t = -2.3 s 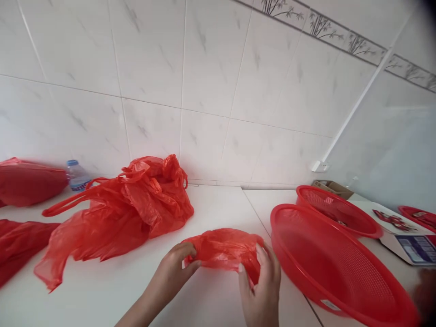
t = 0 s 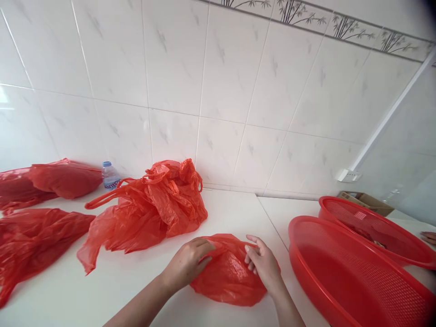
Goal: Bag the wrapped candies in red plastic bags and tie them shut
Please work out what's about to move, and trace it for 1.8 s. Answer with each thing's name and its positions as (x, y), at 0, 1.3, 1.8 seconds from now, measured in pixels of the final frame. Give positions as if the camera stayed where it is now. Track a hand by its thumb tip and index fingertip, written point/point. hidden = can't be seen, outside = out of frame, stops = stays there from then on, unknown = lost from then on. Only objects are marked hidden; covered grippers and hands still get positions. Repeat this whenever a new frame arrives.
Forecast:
red plastic bag: (227, 271) (228, 263) (226, 254)
left hand: (209, 258)/(219, 256) (212, 276)/(214, 241) (219, 269)/(228, 261)
right hand: (247, 245)/(244, 240) (249, 239)/(248, 240) (242, 262)/(238, 251)

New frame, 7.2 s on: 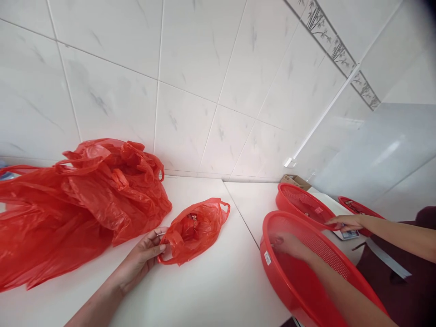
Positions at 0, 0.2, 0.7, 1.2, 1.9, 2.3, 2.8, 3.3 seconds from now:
red plastic bag: (195, 231) (196, 231) (191, 234) (188, 234) (188, 233) (185, 275) (184, 313) (188, 281)
handful of wrapped candies: hidden hidden (276, 211) (194, 226) hidden hidden hidden hidden
left hand: (167, 244)/(169, 231) (167, 245)/(169, 232) (163, 246)/(164, 232) (159, 246)/(162, 232) (133, 198)/(125, 182) (151, 195)/(165, 180) (189, 237)/(193, 218) (175, 223)/(173, 230)

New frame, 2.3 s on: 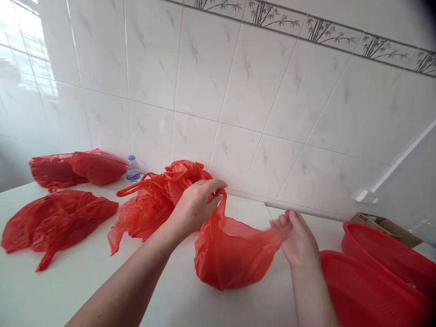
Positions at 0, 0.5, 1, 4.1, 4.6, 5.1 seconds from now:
red plastic bag: (233, 253) (232, 274) (233, 263) (65, 236) stops
left hand: (217, 194)/(225, 186) (236, 231)/(240, 217) (224, 222)/(222, 227) unknown
right hand: (290, 208)/(288, 214) (230, 218)/(232, 235) (240, 228)/(231, 241) (222, 258)/(218, 264) (238, 248)/(245, 236) (256, 244)/(253, 246)

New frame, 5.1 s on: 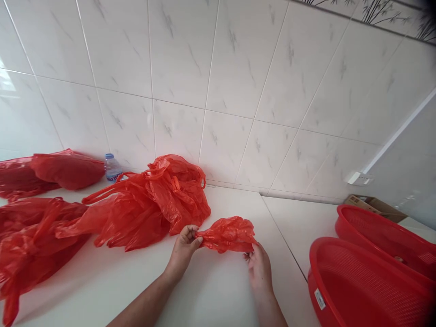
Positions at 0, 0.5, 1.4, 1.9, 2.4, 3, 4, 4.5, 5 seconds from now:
red plastic bag: (228, 235) (224, 271) (224, 254) (225, 251) (221, 249) (221, 240) (222, 243) (237, 254) (233, 273)
red plastic colander basket: (387, 238) (387, 238) (387, 238) (387, 238) (387, 238) (387, 238) (387, 238) (387, 238) (368, 254)
left hand: (202, 235)/(201, 232) (225, 275)/(219, 237) (209, 243)/(211, 253) (199, 251)/(205, 248) (195, 250)/(206, 240) (202, 249)/(208, 247) (208, 254)/(217, 248) (195, 245)/(190, 225) (194, 237)/(193, 243)
right hand: (252, 241)/(249, 243) (240, 244)/(241, 248) (223, 258)/(221, 252) (236, 260)/(236, 250) unknown

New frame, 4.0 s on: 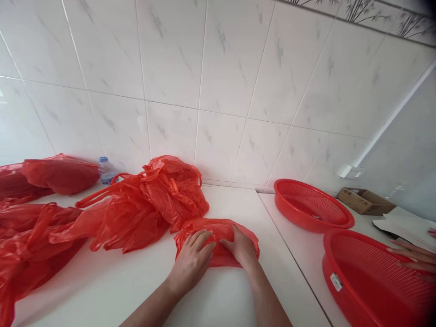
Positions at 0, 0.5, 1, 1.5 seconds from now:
red plastic bag: (218, 241) (233, 250) (229, 268) (202, 281)
red plastic colander basket: (312, 206) (312, 206) (323, 227) (338, 256)
left hand: (205, 251)/(213, 246) (192, 243)/(186, 224) (190, 236)/(189, 242) (187, 236)/(187, 238)
right hand: (224, 238)/(230, 227) (273, 213)/(273, 207) unknown

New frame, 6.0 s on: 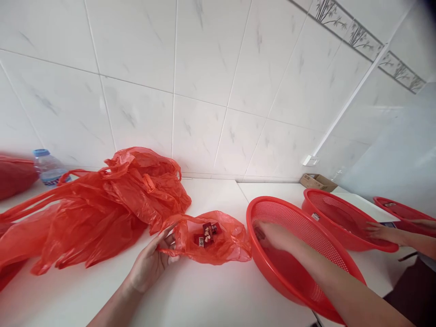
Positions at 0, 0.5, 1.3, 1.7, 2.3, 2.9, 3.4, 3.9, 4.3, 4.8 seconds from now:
red plastic bag: (208, 238) (208, 240) (202, 243) (204, 244) (195, 256) (194, 248) (199, 263) (200, 262) (198, 258) (201, 258)
handful of wrapped candies: (207, 234) (207, 234) (207, 234) (207, 234) (190, 265) (187, 260) hidden hidden hidden hidden
red wrapped candy: hidden (263, 224) (206, 233) (206, 233) (196, 243) hidden hidden hidden hidden hidden
left hand: (170, 234)/(179, 221) (168, 233)/(179, 222) (164, 231)/(176, 224) (170, 238)/(173, 223) (168, 221)/(169, 203) (160, 187)/(155, 191) (197, 231)/(205, 219) (190, 239)/(198, 231) (184, 233)/(186, 235) (187, 241)/(191, 241)

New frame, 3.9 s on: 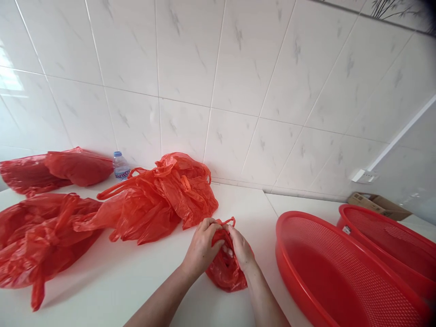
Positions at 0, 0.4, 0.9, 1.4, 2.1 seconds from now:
left hand: (218, 239)/(226, 233) (213, 232)/(215, 235) (215, 241)/(219, 241) (216, 244)/(220, 246) (200, 265)/(201, 263)
right hand: (230, 225)/(221, 239) (237, 228)/(223, 230) (230, 241)/(228, 227) (237, 233)/(232, 230) (250, 230)/(248, 226)

